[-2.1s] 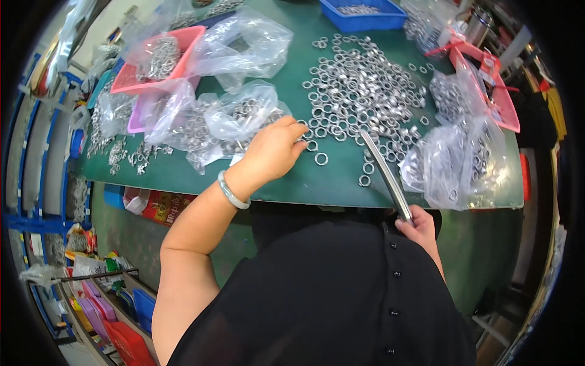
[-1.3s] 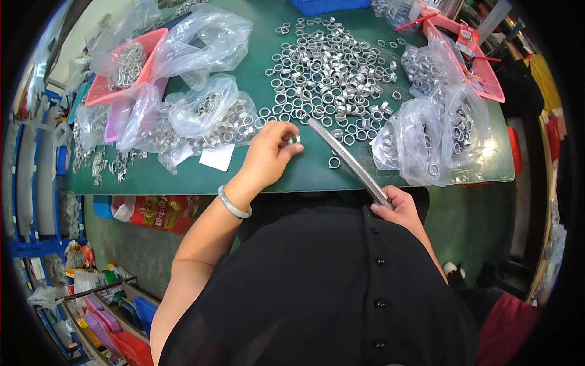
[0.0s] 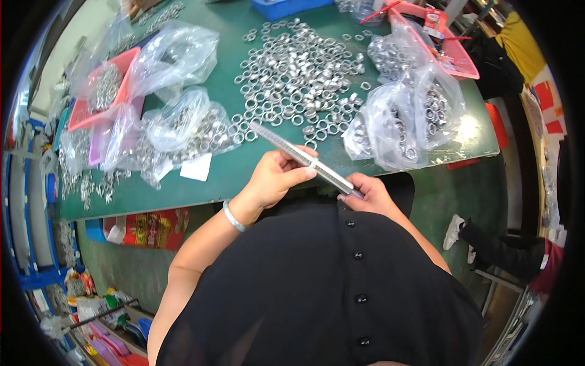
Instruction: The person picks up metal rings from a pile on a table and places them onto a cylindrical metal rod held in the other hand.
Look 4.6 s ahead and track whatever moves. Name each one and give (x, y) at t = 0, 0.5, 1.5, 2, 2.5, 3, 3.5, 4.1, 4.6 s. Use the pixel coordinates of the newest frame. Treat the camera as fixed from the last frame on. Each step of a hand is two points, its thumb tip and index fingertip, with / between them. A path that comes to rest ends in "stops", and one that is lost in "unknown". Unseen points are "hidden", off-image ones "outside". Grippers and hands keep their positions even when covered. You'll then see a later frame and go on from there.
metal ring sizing rod: (307, 160) (319, 159) (320, 162) (333, 154) (338, 147) (343, 143) (333, 136) (323, 138) (323, 141)
silver metal ring: (314, 164) (294, 41) hidden hidden hidden hidden hidden hidden hidden
silver metal ring: hidden hidden hidden hidden (300, 84) (304, 85) (326, 122) (333, 143) (333, 144)
left hand: (312, 171)/(313, 154) (297, 45)/(298, 42) (342, 84)/(346, 76) (314, 89)/(313, 84) (293, 77)/(297, 84) (292, 78)/(302, 81) (321, 129)/(326, 93) (331, 151)/(333, 115) (331, 149)/(328, 112)
right hand: (340, 199)/(344, 194) (352, 197)/(355, 192) (353, 198)/(355, 191) (359, 195)/(363, 193) (361, 193)/(364, 192) (363, 191)/(365, 190) (356, 188)/(359, 186) (349, 187)/(352, 183) (348, 188)/(351, 184)

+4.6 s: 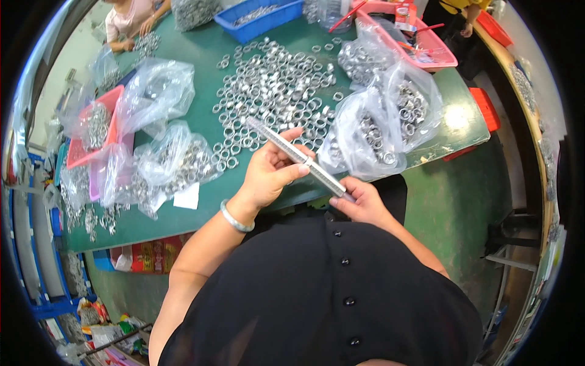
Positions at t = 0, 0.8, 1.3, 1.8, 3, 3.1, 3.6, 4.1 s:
metal ring sizing rod: (301, 158) (299, 166) (305, 164) (312, 161) (327, 183) (327, 184) (326, 181) (330, 176)
pile of silver rings: (274, 93) (274, 93) (287, 90) (263, 89) (279, 108) (277, 110) (278, 107) (272, 111)
left hand: (305, 168)/(300, 131) (378, 24)/(378, 16) (278, 92)/(278, 76) (292, 130)/(296, 105) (276, 42)/(268, 39) (280, 45)/(272, 40) (288, 80)/(283, 80) (250, 55)/(248, 56)
right hand: (331, 202)/(334, 197) (335, 206)/(335, 200) (337, 204)/(338, 200) (340, 203)/(343, 200) (347, 214)/(341, 200) (348, 215)/(341, 200) (345, 213)/(340, 199) (345, 211)/(341, 198)

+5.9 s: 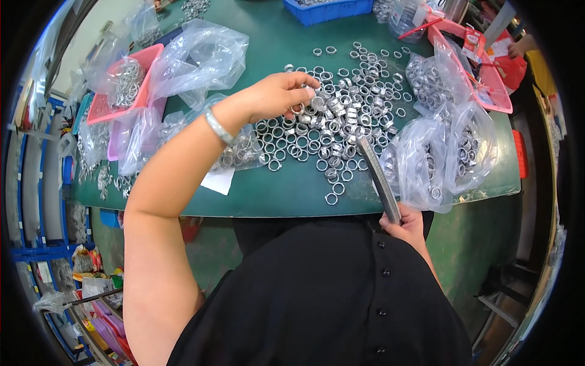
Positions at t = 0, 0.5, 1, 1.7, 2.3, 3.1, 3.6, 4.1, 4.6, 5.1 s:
metal ring sizing rod: hidden (379, 175) (379, 175) (370, 166) (367, 158) (359, 171) (342, 163) (340, 165) (365, 161) (365, 163)
silver metal ring: hidden hidden hidden hidden (309, 145) (332, 132) (351, 175) (336, 162) (314, 128) hidden
left hand: (310, 94)/(312, 91) (288, 115)/(267, 106) (284, 122)/(282, 130) (305, 149)/(312, 143) (303, 144)/(302, 138) (322, 129)/(333, 111) (347, 185)/(352, 142) (332, 167)/(333, 129) (314, 133)/(316, 127) (323, 142)/(321, 139)

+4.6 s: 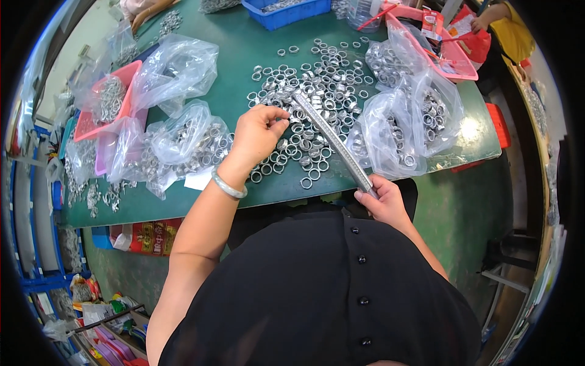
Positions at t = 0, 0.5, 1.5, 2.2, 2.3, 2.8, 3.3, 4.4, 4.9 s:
metal ring sizing rod: (336, 144) (337, 146) (331, 154) (317, 144) (316, 144) (311, 148) (313, 150) (312, 143) (365, 157)
silver metal ring: hidden hidden (289, 111) (318, 145) (318, 145) (314, 149) (317, 152) (306, 135) (335, 52)
left hand: (286, 123)/(287, 118) (295, 132)/(293, 129) (283, 115)/(284, 93) (313, 153)/(308, 105) (312, 154)/(308, 106) (312, 160)/(306, 107) (316, 163)/(309, 106) (305, 136)/(309, 127) (346, 36)/(351, 44)
right hand: (357, 195)/(359, 193) (357, 195)/(360, 193) (354, 199)/(358, 197) (344, 189)/(347, 185) (344, 189)/(347, 185) (341, 194)/(346, 190) (341, 196)/(346, 192) (345, 196)/(349, 192) (381, 209)/(383, 205)

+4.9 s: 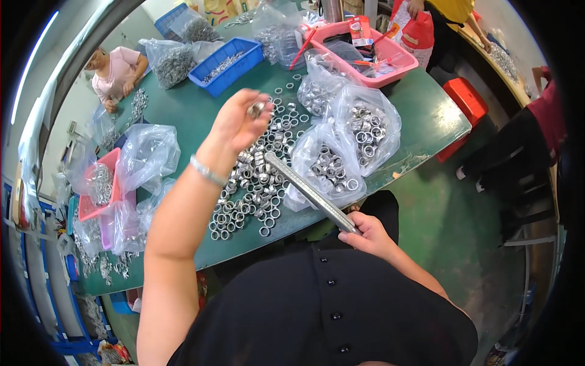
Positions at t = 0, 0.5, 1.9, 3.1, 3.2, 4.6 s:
metal ring sizing rod: (313, 194) (347, 186) (328, 178) (304, 172) (302, 173) (333, 162)
silver metal ring: hidden hidden (267, 107) (304, 176) (302, 178) (291, 100)
left hand: (259, 91)/(267, 96) (334, 67)/(331, 64) (260, 105)/(265, 103) (297, 186)/(296, 143) (296, 188)/(295, 144) (287, 97)/(291, 98)
right hand: (341, 237)/(344, 232) (365, 233)/(366, 228) (348, 227)/(351, 224) (334, 220)/(337, 214) (333, 220)/(336, 214) (354, 214)/(358, 214)

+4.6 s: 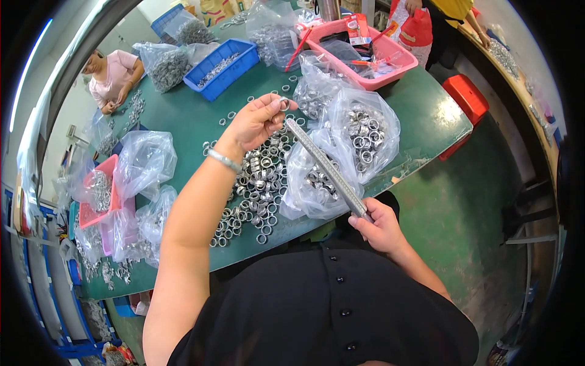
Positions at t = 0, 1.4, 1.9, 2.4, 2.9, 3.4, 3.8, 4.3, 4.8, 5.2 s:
metal ring sizing rod: (328, 167) (308, 171) (324, 167) (363, 166) (388, 154) (343, 172) (311, 184) (304, 185) (291, 192) (285, 197)
silver metal ring: (283, 104) (315, 184) (278, 115) hidden hidden hidden hidden hidden hidden hidden
silver metal ring: hidden hidden hidden hidden hidden hidden (246, 157) (240, 153) (272, 190) (267, 197)
left hand: (279, 102)/(284, 103) (312, 204)/(319, 177) (285, 122)/(291, 112) (317, 61)/(311, 49) (349, 110)/(357, 100) (247, 162)/(246, 149) (250, 164)/(247, 154) (237, 156)/(243, 144) (263, 195)/(272, 172) (259, 204)/(269, 184)
right hand: (351, 221)/(355, 220) (338, 224)/(339, 217) (351, 223)/(354, 219) (375, 220)/(378, 219) (385, 214)/(388, 212) (356, 231)/(360, 228) (335, 237)/(339, 233) (330, 237)/(334, 234) (322, 239)/(326, 235) (320, 239)/(324, 235)

